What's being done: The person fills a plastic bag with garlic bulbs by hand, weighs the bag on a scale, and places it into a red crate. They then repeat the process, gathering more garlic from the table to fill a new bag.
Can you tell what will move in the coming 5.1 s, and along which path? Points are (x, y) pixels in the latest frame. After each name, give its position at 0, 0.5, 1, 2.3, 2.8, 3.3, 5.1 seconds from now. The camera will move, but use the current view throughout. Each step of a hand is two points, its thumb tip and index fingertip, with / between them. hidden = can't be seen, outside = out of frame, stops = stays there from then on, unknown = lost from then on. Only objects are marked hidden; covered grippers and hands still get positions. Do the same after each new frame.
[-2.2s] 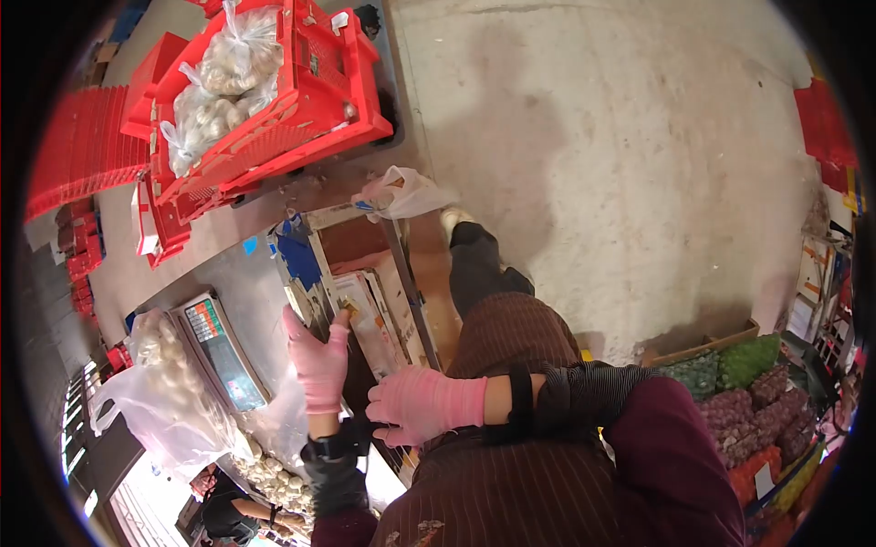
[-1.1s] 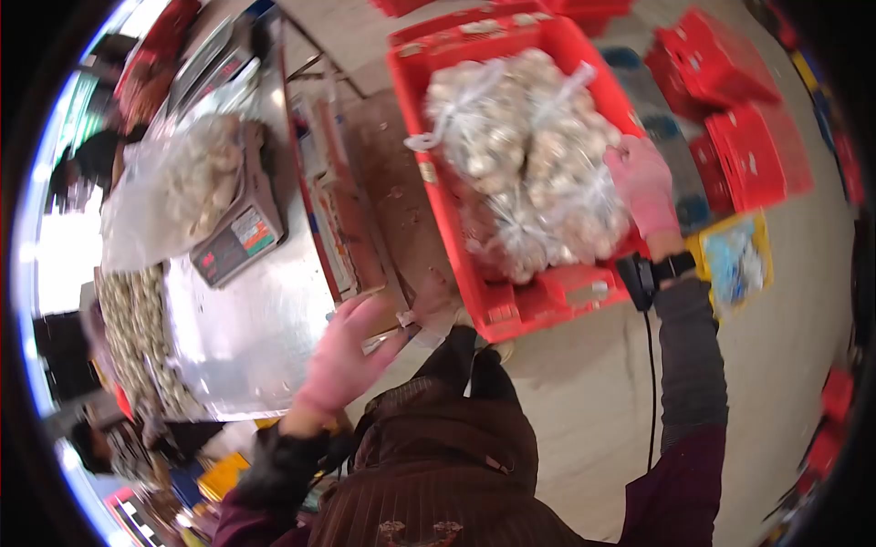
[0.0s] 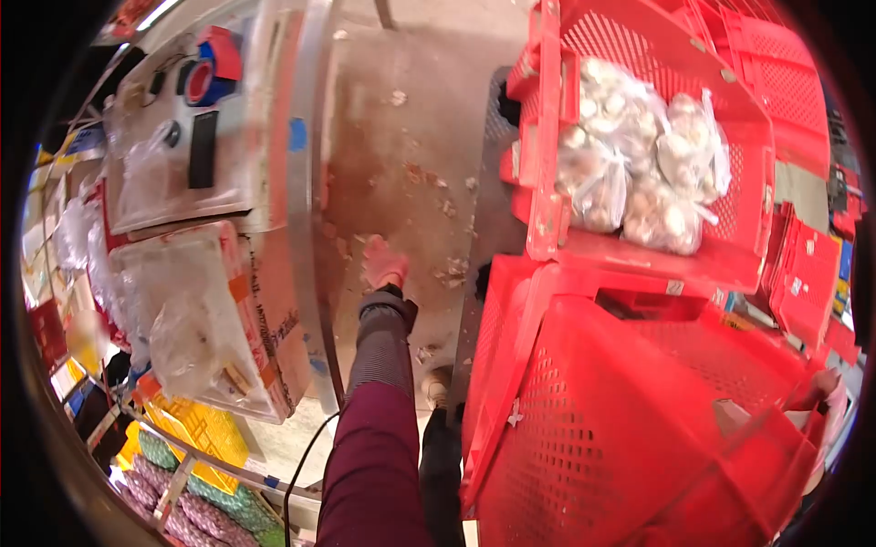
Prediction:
white garlic bulb: hidden (404, 276) (430, 364) hidden outside hidden hidden
left hand: (400, 256)/(379, 236) (414, 284)/(414, 278) (444, 374)/(445, 366) outside outside unknown
right hand: (787, 423)/(817, 386) (780, 431)/(814, 396) (778, 405)/(828, 357) outside unknown

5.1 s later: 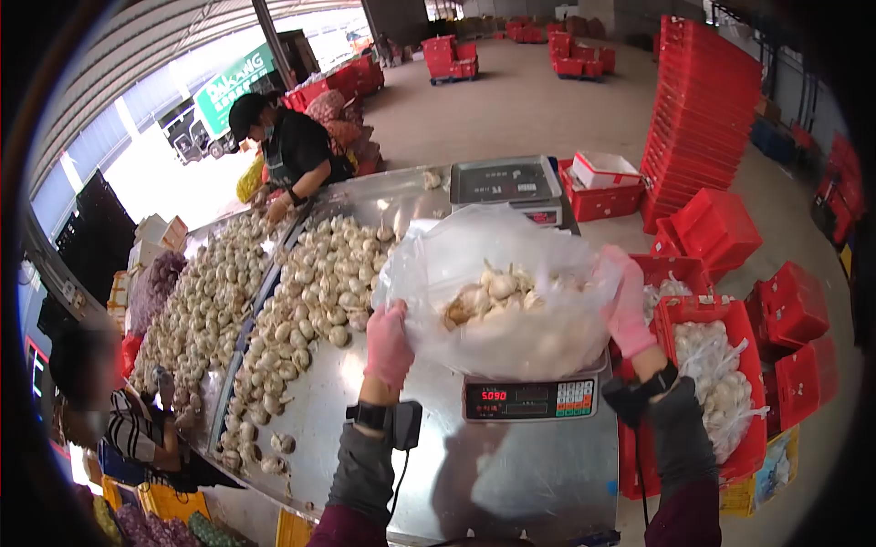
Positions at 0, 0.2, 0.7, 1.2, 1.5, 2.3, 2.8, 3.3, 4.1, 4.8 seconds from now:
clear plastic bag of garlic: (500, 298) (468, 329) (376, 484) (379, 480) (382, 481) (371, 482) (326, 456) (368, 450) (378, 441) (341, 424)
left hand: (405, 305)/(412, 303) (360, 318)/(367, 313) (287, 467)/(288, 463) (322, 437)/(325, 429) (345, 465)/(346, 447) (308, 465)/(292, 449) (258, 435)/(261, 427) (271, 435)/(273, 422) (340, 447)/(340, 429) (276, 434)/(274, 421)
right hand: (603, 253)/(597, 258) (590, 274)/(570, 274) (473, 511)/(472, 500) (500, 494)/(486, 481) (417, 477)/(431, 454) (440, 493)/(441, 492) (366, 454)/(362, 463) (447, 455)/(443, 451) (449, 457)/(446, 449) (286, 435)/(278, 437)

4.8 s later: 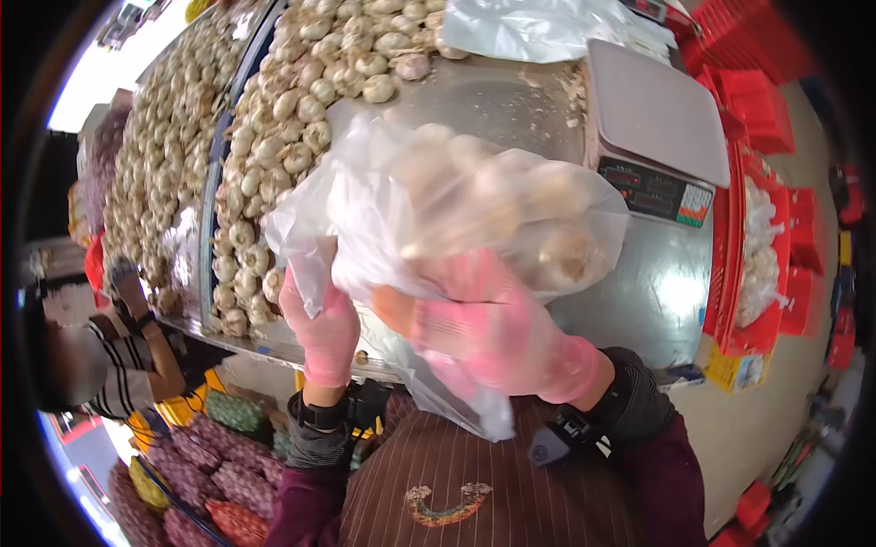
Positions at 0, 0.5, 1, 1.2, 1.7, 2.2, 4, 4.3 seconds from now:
clear plastic bag of garlic: (458, 219) (415, 248) (472, 234) (495, 248) (429, 244) (483, 256) (465, 227) (450, 236)
left hand: (323, 269)/(315, 244) (331, 266)/(311, 224) (506, 287)/(536, 271) (473, 286)/(488, 235) (308, 225)/(314, 224) (426, 286)/(424, 260) (350, 259)/(356, 232) (335, 265)/(340, 248)
right hand: (447, 282)/(416, 296) (591, 209)/(568, 210) (602, 237)/(587, 268) (617, 252)/(602, 273) (486, 208)/(474, 238) (593, 234)/(578, 242) (618, 202)/(606, 201) (558, 204)/(526, 196)

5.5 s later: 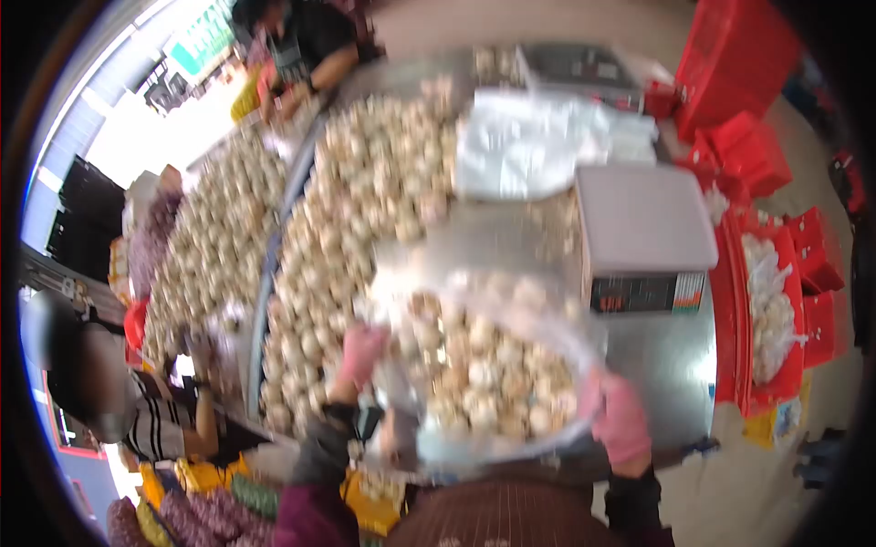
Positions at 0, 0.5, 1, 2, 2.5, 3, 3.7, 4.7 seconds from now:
clear plastic bag of garlic: (486, 372) (509, 362) (462, 352) (516, 355) (504, 343) (504, 349) (421, 358) (480, 369)
left hand: (387, 332)/(386, 336) (425, 323)/(402, 307) (359, 311)/(362, 288) (468, 405)/(480, 380) (535, 363)/(551, 336) (375, 339)/(376, 327) (319, 365)/(307, 355) (372, 350)/(362, 335)
right hand: (592, 380)/(583, 387) (624, 367)/(610, 377) (577, 328)/(558, 324) (614, 340)/(603, 332) (596, 337)/(586, 330) (623, 328)/(604, 325) (539, 305)/(521, 298) (599, 337)/(577, 340)

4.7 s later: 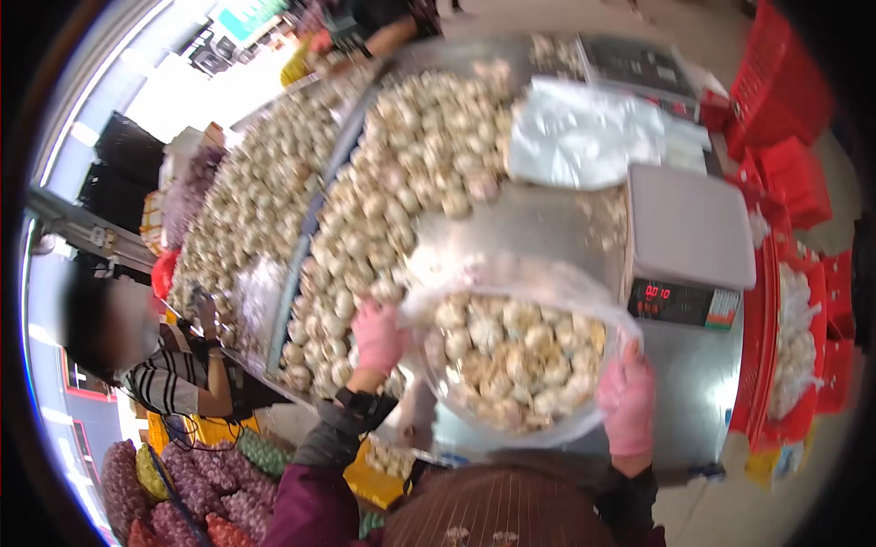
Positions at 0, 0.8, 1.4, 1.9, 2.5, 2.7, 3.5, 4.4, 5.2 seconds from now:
clear plastic bag of garlic: (513, 356) (514, 352) (567, 357) (552, 351) (529, 356) (532, 356) (525, 361) (538, 339) (538, 339)
left hand: (405, 322)/(397, 306) (422, 324)/(424, 304) (546, 334)/(562, 303) (556, 353)/(571, 321) (455, 324)/(459, 310) (488, 328)/(488, 311) (503, 324)/(510, 306) (707, 476)/(715, 466) (771, 443)/(770, 438)
right hand: (637, 341)/(615, 341) (636, 348)/(613, 336) (651, 353)/(635, 346) (664, 357)/(648, 351) (709, 396)/(711, 386) (738, 392)/(725, 407) (654, 450)/(667, 448) (660, 538)/(656, 541) (775, 463)/(770, 463)

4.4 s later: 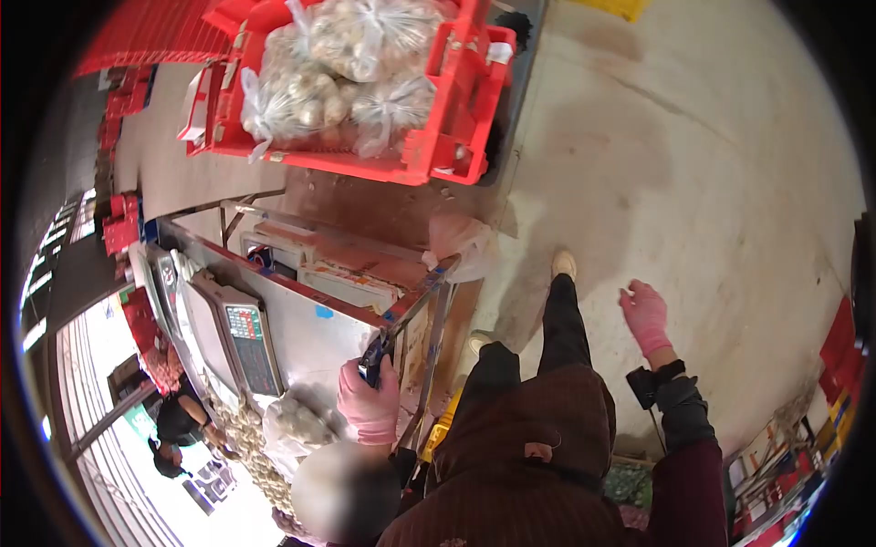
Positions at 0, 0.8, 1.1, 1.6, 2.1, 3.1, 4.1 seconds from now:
pinkish garlic bulb: (252, 531) (252, 531) (252, 531) (252, 531) (252, 531) (356, 173) (159, 250)
left hand: (385, 360)/(360, 362) (285, 309)/(285, 306) (250, 210)/(255, 216) (356, 207)/(355, 213) (362, 180)/(367, 185) (365, 163)/(354, 170) (164, 278)/(175, 246)
right hand: (616, 294)/(625, 291) (422, 134)/(439, 132) (363, 8)/(379, 8) (279, 4)/outside outside outside (174, 266)/(151, 265)

